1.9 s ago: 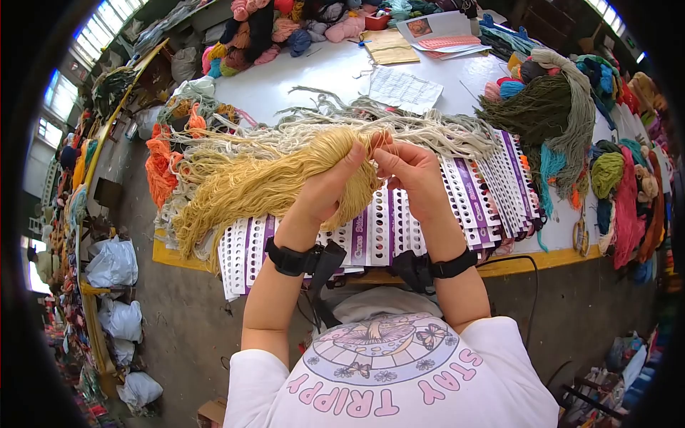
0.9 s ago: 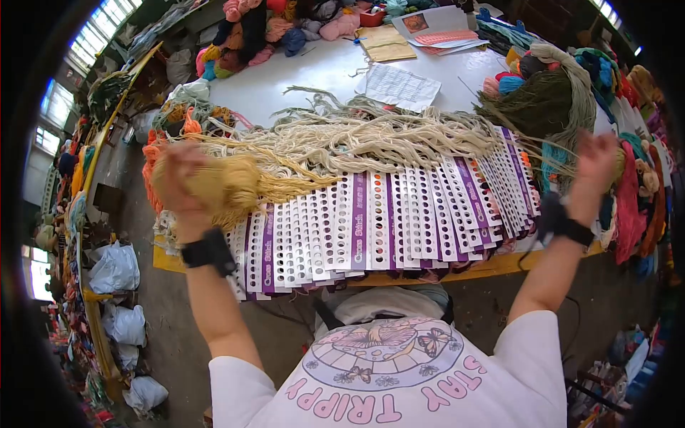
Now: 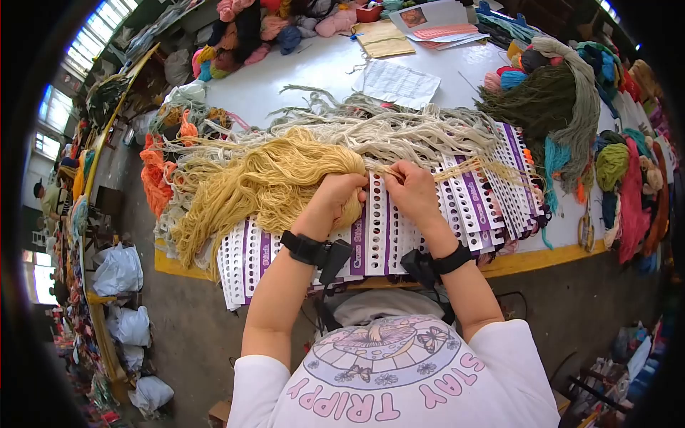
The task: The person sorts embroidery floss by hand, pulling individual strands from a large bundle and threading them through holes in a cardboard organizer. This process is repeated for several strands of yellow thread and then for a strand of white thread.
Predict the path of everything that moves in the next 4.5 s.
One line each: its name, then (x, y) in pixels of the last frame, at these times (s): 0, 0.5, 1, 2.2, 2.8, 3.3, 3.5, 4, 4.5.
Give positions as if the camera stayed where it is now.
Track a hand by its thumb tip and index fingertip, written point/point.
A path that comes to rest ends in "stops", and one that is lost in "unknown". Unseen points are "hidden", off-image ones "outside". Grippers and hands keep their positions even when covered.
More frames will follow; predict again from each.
left hand: (369, 178)/(372, 183) (376, 175)/(378, 180) (375, 174)/(382, 177) (347, 148)/(379, 159) (353, 151)/(382, 160) (346, 149)/(376, 157) (348, 153)/(378, 161) (361, 164)/(378, 162) (234, 142)/(260, 120)
right hand: (390, 176)/(392, 174) (383, 179)/(386, 174) (390, 164)/(394, 179) (388, 172)/(379, 171) (372, 175)/(368, 175) (384, 171)/(378, 169) (378, 172)/(373, 172) (375, 173)/(370, 166) (473, 152)/(466, 151)

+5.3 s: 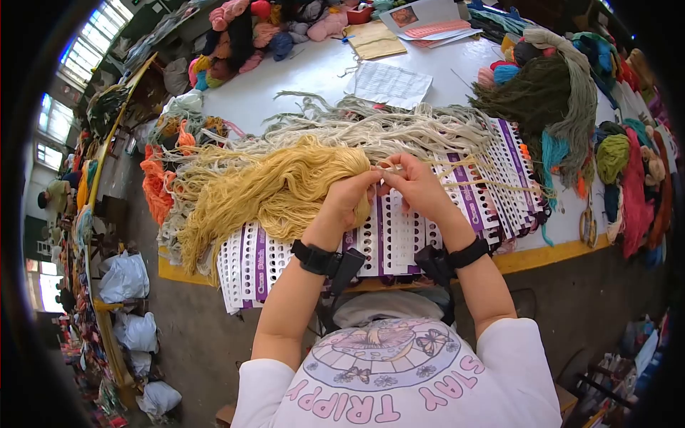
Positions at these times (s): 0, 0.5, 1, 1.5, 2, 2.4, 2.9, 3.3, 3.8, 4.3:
large yellow floss bundle: (284, 187) (286, 185) (289, 182) (286, 183) (289, 180) (290, 178) (239, 173) (282, 182) (278, 188) (276, 188)
yellow floss strand: (471, 180) (469, 180) (470, 181) (470, 178) (470, 176) (470, 175) (331, 170) hidden hidden hidden
left hand: (376, 169)/(380, 176) (379, 180)/(378, 185) (381, 176)/(382, 182) (360, 172)/(364, 172) (365, 170)/(381, 172) (376, 171)/(373, 176) (233, 126)/(237, 130) (357, 154)/(383, 159) (345, 152)/(373, 157) (346, 160)/(366, 156)
right hand: (385, 174)/(383, 170) (395, 163)/(396, 164) (392, 178)/(394, 172) (392, 180)/(396, 176) (392, 170)/(398, 181) (397, 163)/(397, 166) (391, 172)/(391, 167) (372, 171)/(367, 170) (372, 172)/(367, 174) (376, 169)/(370, 170)

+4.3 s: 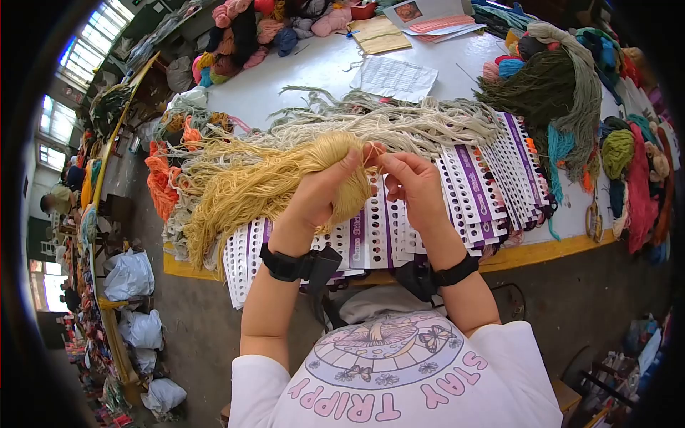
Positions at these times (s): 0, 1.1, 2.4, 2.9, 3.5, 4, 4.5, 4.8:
left hand: (355, 150)/(375, 147) (350, 147)/(374, 152) (370, 156)/(379, 156) (370, 151)/(383, 156) (375, 156)/(383, 157) (371, 160)/(373, 157) (368, 156)/(375, 158) (365, 155)/(372, 152)
right hand: (385, 159)/(379, 160) (381, 167)/(378, 168) (395, 162)/(386, 164) (383, 169)/(379, 164) (385, 170)/(385, 171) (381, 170)/(384, 169) (387, 167)/(383, 166) (401, 160)/(393, 164)

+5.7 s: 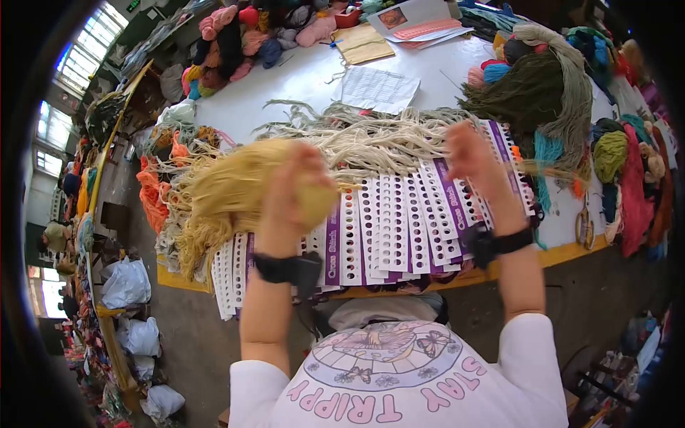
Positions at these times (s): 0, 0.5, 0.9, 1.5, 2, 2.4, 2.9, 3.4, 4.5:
large yellow floss bundle: (255, 187) (276, 190) (279, 191) (282, 189) (288, 189) (241, 183) (275, 198) (268, 206) (270, 206)
yellow floss strand: (530, 167) (464, 176) (461, 177) (463, 176) (462, 173) (327, 182) hidden hidden hidden
left hand: (300, 146)/(308, 150) (369, 175)/(369, 181) (371, 179)/(371, 182) (372, 183)/(372, 183) (384, 190)/(385, 189) (201, 145)/(208, 146) (347, 165)/(376, 172) (333, 170)/(369, 178) (354, 185)/(368, 181)
right hand: (455, 137)/(444, 137) (384, 175)/(384, 176) (388, 176)/(391, 176) (383, 185)/(385, 181) (388, 171)/(391, 181) (385, 176)/(388, 173) (370, 186)/(365, 184) (359, 202)/(357, 197) (372, 193)/(365, 194)

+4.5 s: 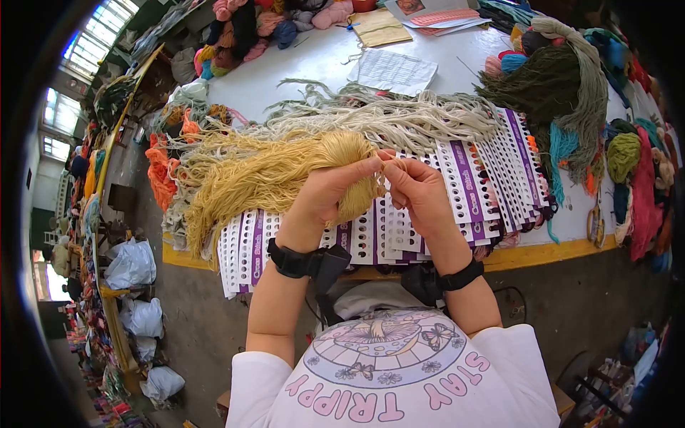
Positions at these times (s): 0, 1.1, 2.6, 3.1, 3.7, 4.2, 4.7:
large yellow floss bundle: (283, 174) (292, 160) (296, 159) (274, 155) (300, 158) stops
yellow floss strand: hidden (502, 159) (488, 161) (353, 154) hidden hidden hidden
left hand: (372, 156)/(386, 154) (386, 138)/(392, 139) (383, 134)/(391, 143) (240, 115)/(248, 115) (377, 132)/(402, 144) (383, 141)/(399, 146) (385, 141)/(399, 147)
right hand: (391, 166)/(382, 168) (432, 134)/(423, 136) (413, 151)/(418, 156) (413, 152)/(418, 150) (399, 154)/(392, 157) (410, 151)/(401, 156) (395, 163)/(392, 159)

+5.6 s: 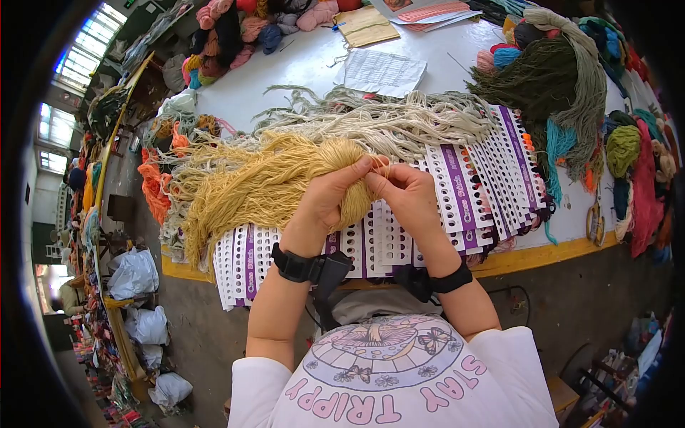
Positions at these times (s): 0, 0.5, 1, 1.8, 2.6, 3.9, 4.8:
large yellow floss bundle: (283, 180) (283, 179) (232, 179) (287, 170) (298, 168) (287, 172) (283, 177)
yellow floss strand: hidden hidden (477, 164) (486, 174) (493, 176) (485, 171) hidden
left hand: (364, 157)/(381, 161) (363, 157)/(371, 158) (152, 177)/(157, 152) (378, 158)/(372, 158) (404, 163)/(401, 168) (362, 142)/(359, 146) (360, 140)/(391, 150)
right hand: (372, 178)/(372, 173) (377, 175)/(380, 172) (614, 188)/(614, 191) (407, 156)/(407, 158) (419, 161)/(419, 162) (413, 154)/(417, 160) (397, 162)/(388, 161)

